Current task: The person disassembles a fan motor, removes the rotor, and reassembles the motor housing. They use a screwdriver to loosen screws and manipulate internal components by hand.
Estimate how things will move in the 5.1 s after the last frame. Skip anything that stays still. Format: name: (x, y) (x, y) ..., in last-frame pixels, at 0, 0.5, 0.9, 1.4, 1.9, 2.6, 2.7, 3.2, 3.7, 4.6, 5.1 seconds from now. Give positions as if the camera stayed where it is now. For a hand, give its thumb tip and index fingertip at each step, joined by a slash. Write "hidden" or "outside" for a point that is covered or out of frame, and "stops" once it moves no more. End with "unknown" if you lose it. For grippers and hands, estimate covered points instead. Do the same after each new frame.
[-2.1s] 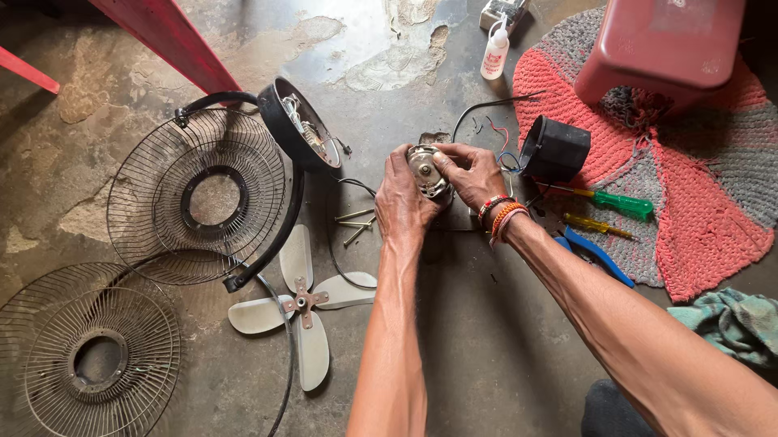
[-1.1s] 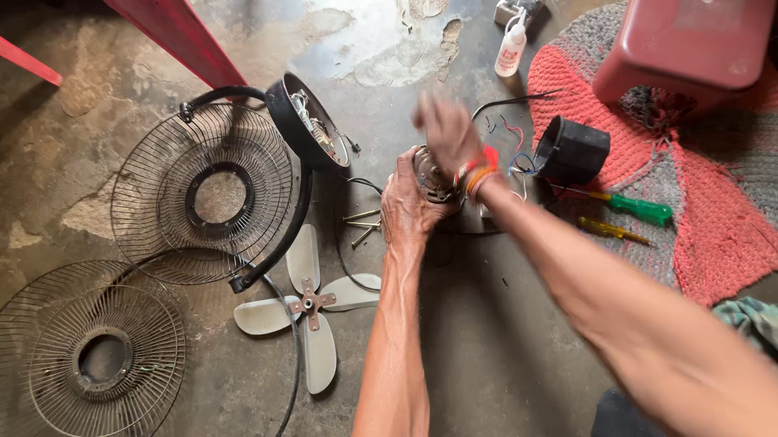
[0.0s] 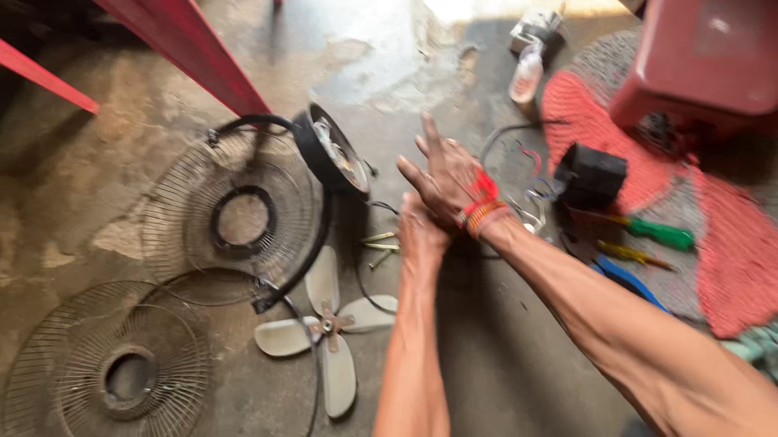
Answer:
metal fan motor: hidden hidden (457, 202) (465, 205) (479, 204) (462, 194) (459, 194) (462, 198) (461, 192) (449, 200) (441, 193)
left hand: (464, 199)/(442, 190) (471, 201)/(441, 171) (483, 234)/(418, 174) (442, 225)/(421, 203) (450, 198)/(449, 207) (435, 173)/(419, 176) (429, 173)/(423, 175) (464, 187)/(455, 195) (430, 175)/(420, 186) (406, 176)/(431, 173) (398, 180)/(428, 166)
right hand: (406, 168)/(434, 114) (410, 170)/(449, 108) (473, 168)/(464, 166) (471, 237)/(471, 171) (485, 234)/(496, 172) (493, 210)/(483, 167) (489, 215)/(482, 169) (468, 233)/(470, 153) (480, 201)/(487, 162) (464, 240)/(466, 166) (446, 232)/(466, 156)

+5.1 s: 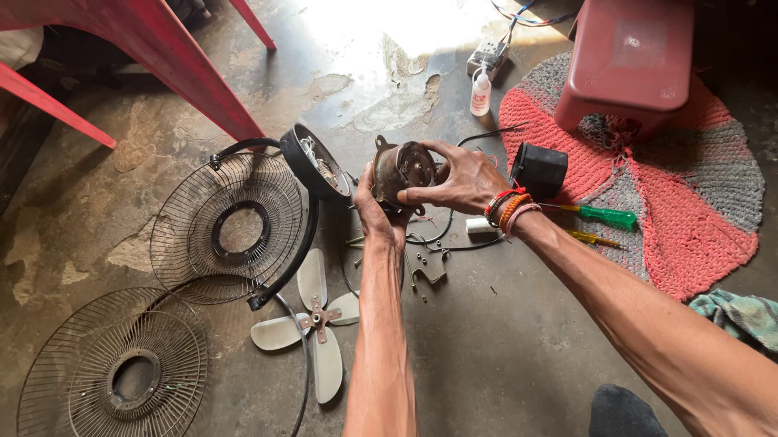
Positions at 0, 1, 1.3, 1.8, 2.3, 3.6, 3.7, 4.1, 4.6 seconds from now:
metal fan motor: (402, 175) (423, 168) (427, 178) (428, 182) (423, 169) (427, 175) (428, 176) (446, 167) (449, 171)
left hand: (365, 166)/(393, 156) (384, 159)/(420, 157) (397, 164)/(436, 169) (406, 177)/(425, 178) (415, 160)/(418, 156) (432, 177)/(409, 160) (434, 176)/(406, 159) (424, 170)/(414, 153) (431, 170)/(410, 151)
right hand: (404, 201)/(422, 144) (409, 190)/(435, 146) (407, 188)/(441, 172) (411, 194)/(438, 166) (419, 189)/(435, 144) (449, 147)/(430, 154) (451, 142)/(432, 148) (475, 126)/(446, 134) (473, 123)/(430, 150)

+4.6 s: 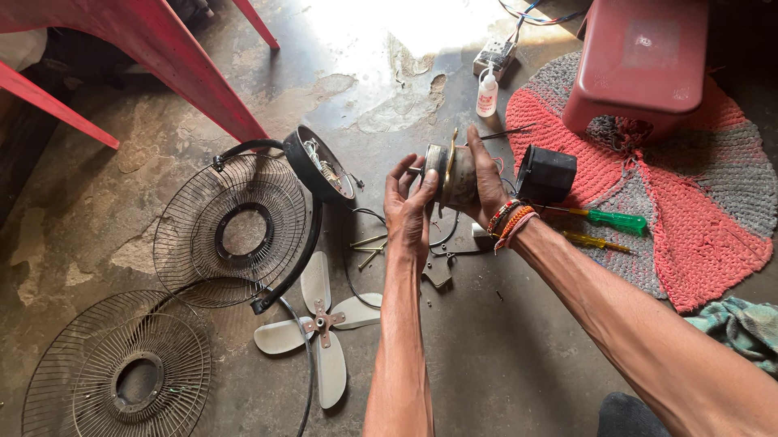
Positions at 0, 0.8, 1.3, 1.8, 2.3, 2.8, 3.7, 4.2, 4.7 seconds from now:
metal fan motor: (451, 176) (459, 196) (449, 210) (465, 196) (468, 193) (448, 182) (416, 183) (429, 198) (428, 199)
long motor bolt: hidden hidden hidden (447, 184) (450, 191) (417, 179) hidden hidden hidden
left hand: (433, 175)/(411, 155) (426, 200)/(427, 183) (404, 259)/(406, 258) (433, 192)/(431, 184) (435, 195)/(440, 184) (418, 165)/(409, 157) (372, 187)/(390, 175) (397, 193)/(411, 188) (395, 191)/(407, 190)
right hand: (475, 127)/(432, 154) (483, 159)/(452, 179) (465, 176)/(445, 194) (488, 161)/(454, 175) (488, 158)/(463, 174) (465, 144)/(445, 163) (403, 209)/(442, 156) (415, 224)/(453, 170) (419, 224)/(450, 167)

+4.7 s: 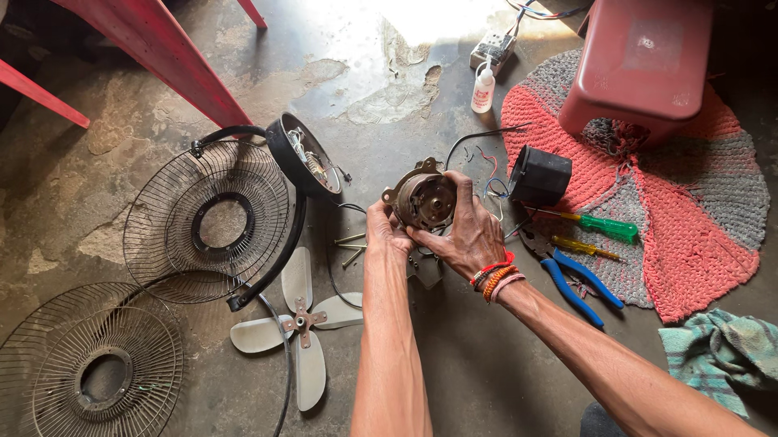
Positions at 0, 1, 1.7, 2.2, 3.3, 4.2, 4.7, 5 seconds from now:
metal fan motor: (423, 202) (428, 201) (425, 199) (435, 182) (415, 191) (411, 188) (384, 219) (379, 221)
left hand: (387, 189)/(401, 189) (393, 187)/(405, 188) (390, 180)/(400, 183) (407, 175)/(425, 176) (400, 183)/(410, 186) (417, 184)/(414, 180) (393, 216)/(378, 212) (390, 219)/(354, 219)
right hand: (413, 229)/(449, 171) (414, 230)/(453, 176) (411, 225)/(443, 167) (419, 200)/(445, 147) (437, 172)/(429, 186) (455, 176)/(443, 199) (411, 261)/(410, 254) (416, 257)/(417, 253)

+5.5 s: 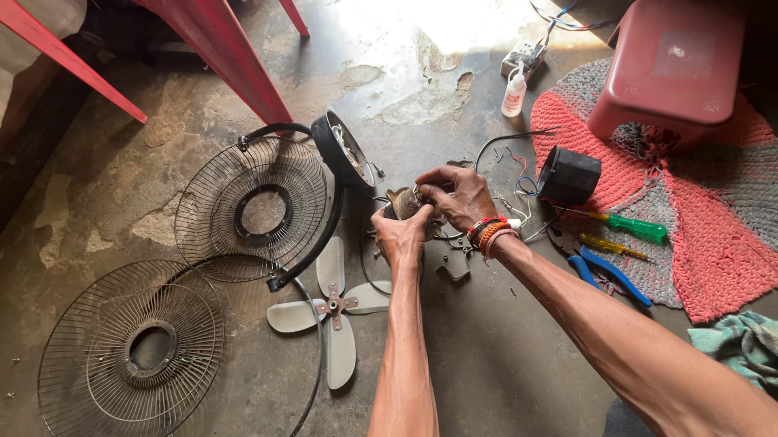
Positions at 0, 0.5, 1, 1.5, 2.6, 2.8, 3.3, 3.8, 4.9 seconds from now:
metal fan motor: (413, 206) (416, 208) (423, 207) (426, 209) (429, 207) (435, 209) (430, 209) (435, 204) (456, 204)
left hand: (432, 207)/(382, 209) (436, 208)/(387, 210) (444, 208)/(397, 211) (445, 208)/(401, 215) (449, 206)/(407, 210) (452, 215)/(405, 212) (452, 214)/(404, 211) (428, 195)/(419, 202) (404, 220)/(402, 218)
right hand: (424, 188)/(421, 181) (426, 189)/(430, 187) (425, 187)/(445, 195) (432, 177)/(445, 186) (440, 180)/(452, 184) (450, 167)/(451, 192) (451, 178)/(450, 198) (425, 209)/(441, 171) (474, 181)/(460, 198)

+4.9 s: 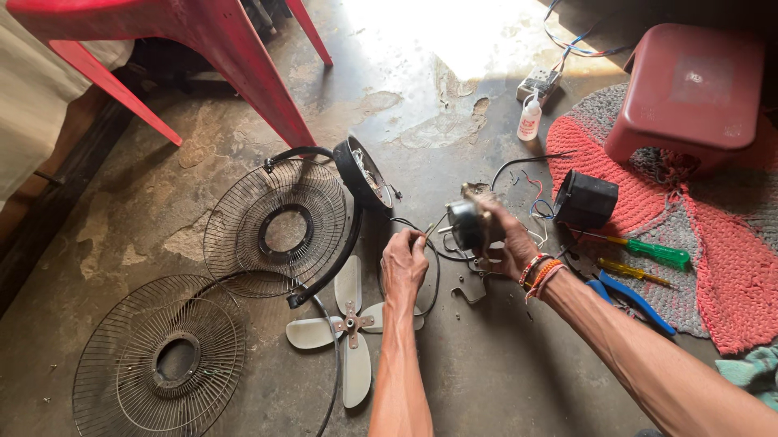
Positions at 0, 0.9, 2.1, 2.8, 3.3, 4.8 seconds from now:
metal fan motor: (470, 225) (494, 212) (490, 215) (475, 220) (458, 225) (426, 232)
long motor bolt: (433, 227) (445, 215) (456, 221) (448, 230) hidden hidden
left hand: (419, 239)/(418, 238) (426, 211)/(423, 212) (443, 220)/(440, 216) (433, 217)/(453, 232) (396, 219)/(457, 217) (398, 212)/(422, 212)
right hand: (488, 202)/(475, 218) (517, 189)/(477, 209) (516, 187)/(486, 218) (491, 195)/(475, 220) (443, 250)/(472, 196) (455, 205)/(445, 209)

